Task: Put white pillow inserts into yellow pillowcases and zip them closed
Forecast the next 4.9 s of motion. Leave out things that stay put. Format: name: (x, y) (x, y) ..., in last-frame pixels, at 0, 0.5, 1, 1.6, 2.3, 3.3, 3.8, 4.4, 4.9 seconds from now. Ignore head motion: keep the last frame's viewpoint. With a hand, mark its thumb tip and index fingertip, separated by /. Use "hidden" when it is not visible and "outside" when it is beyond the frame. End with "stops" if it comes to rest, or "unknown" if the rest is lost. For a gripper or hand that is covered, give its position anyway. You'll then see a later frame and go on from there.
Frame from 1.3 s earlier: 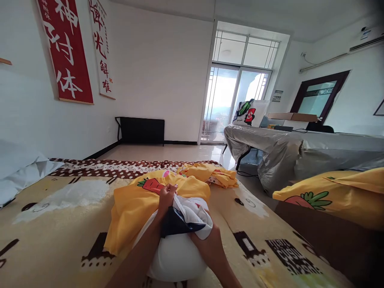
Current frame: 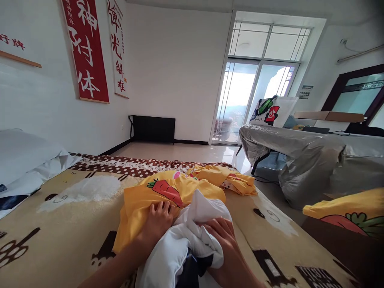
yellow pillowcase with carrot and rabbit print: (161, 198) (165, 200) (168, 198) (171, 193) (171, 192) (165, 196) (176, 187) (190, 190) (191, 186)
white pillow insert with navy stripe: (183, 244) (183, 248) (182, 259) (176, 252) (184, 244) (186, 248) (190, 230) (210, 231) (213, 226)
left hand: (169, 214)/(171, 211) (164, 217)/(167, 215) (165, 222)/(170, 216) (148, 213)/(151, 213) (158, 217)/(162, 213) (163, 215)/(168, 219) (151, 239)/(156, 236) (178, 219)/(185, 216) (185, 203)/(186, 203)
right hand: (203, 251)/(195, 231) (195, 236)/(185, 226) (202, 256)/(190, 242) (173, 233)/(174, 229) (184, 213)/(185, 213) (174, 244)/(173, 243) (197, 199)/(195, 197) (190, 258)/(192, 238) (187, 242)/(188, 221)

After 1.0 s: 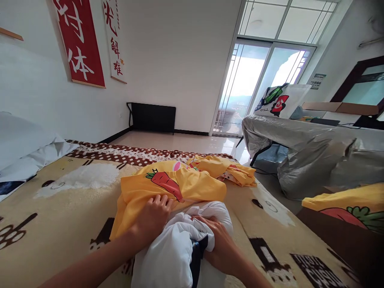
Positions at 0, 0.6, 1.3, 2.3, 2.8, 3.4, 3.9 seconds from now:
yellow pillowcase with carrot and rabbit print: (167, 187) (170, 183) (170, 182) (164, 186) (175, 177) (191, 181) (192, 176)
white pillow insert with navy stripe: (180, 248) (175, 240) (182, 233) (184, 237) (189, 220) (211, 223) (213, 217)
left hand: (164, 211)/(169, 205) (146, 202)/(149, 202) (157, 206)/(161, 203) (161, 205)/(166, 209) (148, 230)/(153, 227) (177, 210)/(185, 206) (185, 194)/(186, 194)
right hand: (201, 246)/(189, 231) (172, 222)/(173, 218) (183, 202)/(184, 203) (172, 233)/(171, 232) (197, 190)/(195, 188) (189, 248)/(191, 229) (186, 231)/(188, 211)

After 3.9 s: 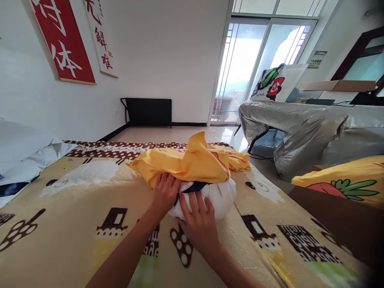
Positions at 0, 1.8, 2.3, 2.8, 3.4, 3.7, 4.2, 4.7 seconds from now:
yellow pillowcase with carrot and rabbit print: (183, 164) (140, 139) (115, 125) hidden (233, 170) (234, 172) (239, 175) (229, 171)
white pillow insert with navy stripe: (203, 198) (174, 140) (162, 148) (178, 131) (176, 202) (173, 210) (181, 205) (184, 201)
left hand: (177, 180)/(178, 180) (157, 107)/(163, 113) (124, 141)/(119, 153) (136, 164)/(115, 228) (132, 190)/(136, 187) (157, 177)/(164, 164) (154, 167)/(154, 173) (133, 160)/(137, 161)
right hand: (180, 212)/(180, 195) (150, 139)/(153, 132) (194, 126)/(198, 115) (213, 64)/(216, 98) (166, 167)/(170, 169) (162, 200)/(156, 185) (150, 214)/(153, 191) (164, 192)/(167, 171)

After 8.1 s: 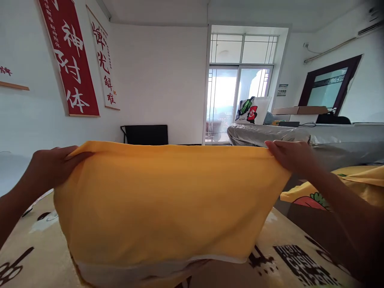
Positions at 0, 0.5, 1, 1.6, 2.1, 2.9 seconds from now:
yellow pillowcase with carrot and rabbit print: (168, 208) (165, 217) (163, 232) (155, 219) (155, 225) (158, 239)
white pillow insert with navy stripe: hidden (153, 248) (160, 198) (157, 190) (156, 197) (153, 206)
left hand: (82, 153)/(79, 156) (100, 171)/(98, 169) (123, 214)/(122, 215) (151, 189)/(139, 196) (107, 177)/(102, 182) (120, 198)/(114, 215)
right hand: (268, 144)/(276, 154) (216, 167)/(217, 165) (193, 202)/(196, 202) (169, 188)/(180, 197) (204, 179)/(209, 187) (192, 194)/(203, 204)

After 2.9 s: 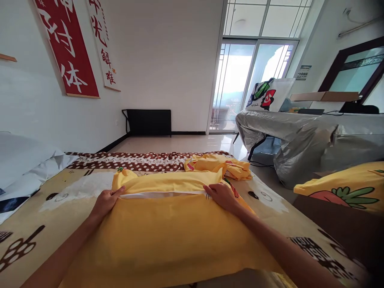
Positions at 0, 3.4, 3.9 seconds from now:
yellow pillowcase with carrot and rabbit print: (168, 228) (186, 190) (204, 152)
white pillow insert with navy stripe: (162, 195) hidden (194, 188)
left hand: (126, 185)/(121, 202) (112, 152)/(107, 125) (177, 97)/(155, 97)
right hand: (204, 184)/(216, 195) (252, 139)/(254, 136) (288, 98)/(286, 103)

